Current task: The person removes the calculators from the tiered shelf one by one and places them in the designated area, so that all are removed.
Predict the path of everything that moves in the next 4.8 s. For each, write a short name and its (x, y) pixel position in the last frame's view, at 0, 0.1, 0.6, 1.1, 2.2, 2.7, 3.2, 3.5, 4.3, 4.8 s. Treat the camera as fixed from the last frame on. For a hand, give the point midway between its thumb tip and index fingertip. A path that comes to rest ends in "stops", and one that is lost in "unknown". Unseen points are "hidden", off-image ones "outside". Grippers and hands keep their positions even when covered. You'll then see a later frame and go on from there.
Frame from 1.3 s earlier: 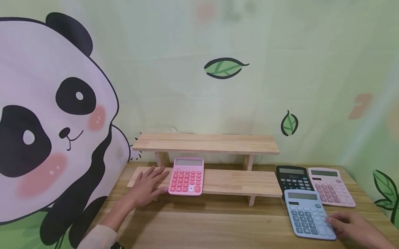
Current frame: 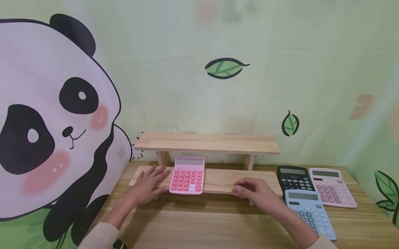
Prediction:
bright pink calculator: (188, 176) (188, 176) (188, 176) (188, 176) (190, 181) (190, 182) (189, 181) (189, 181) (191, 183) (192, 186)
right hand: (229, 181) (223, 180) (204, 183) (196, 191) (197, 199) (198, 196) (199, 189) (199, 188) (198, 187) (202, 187)

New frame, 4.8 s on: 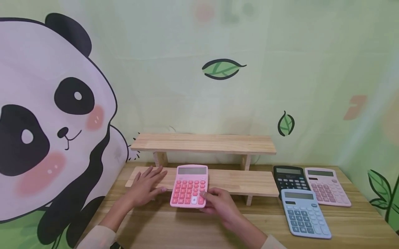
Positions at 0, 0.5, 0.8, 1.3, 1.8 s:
bright pink calculator: (190, 186) (190, 185) (191, 187) (209, 184) hidden
right hand: (199, 188) (199, 188) (201, 187) (219, 182) unknown

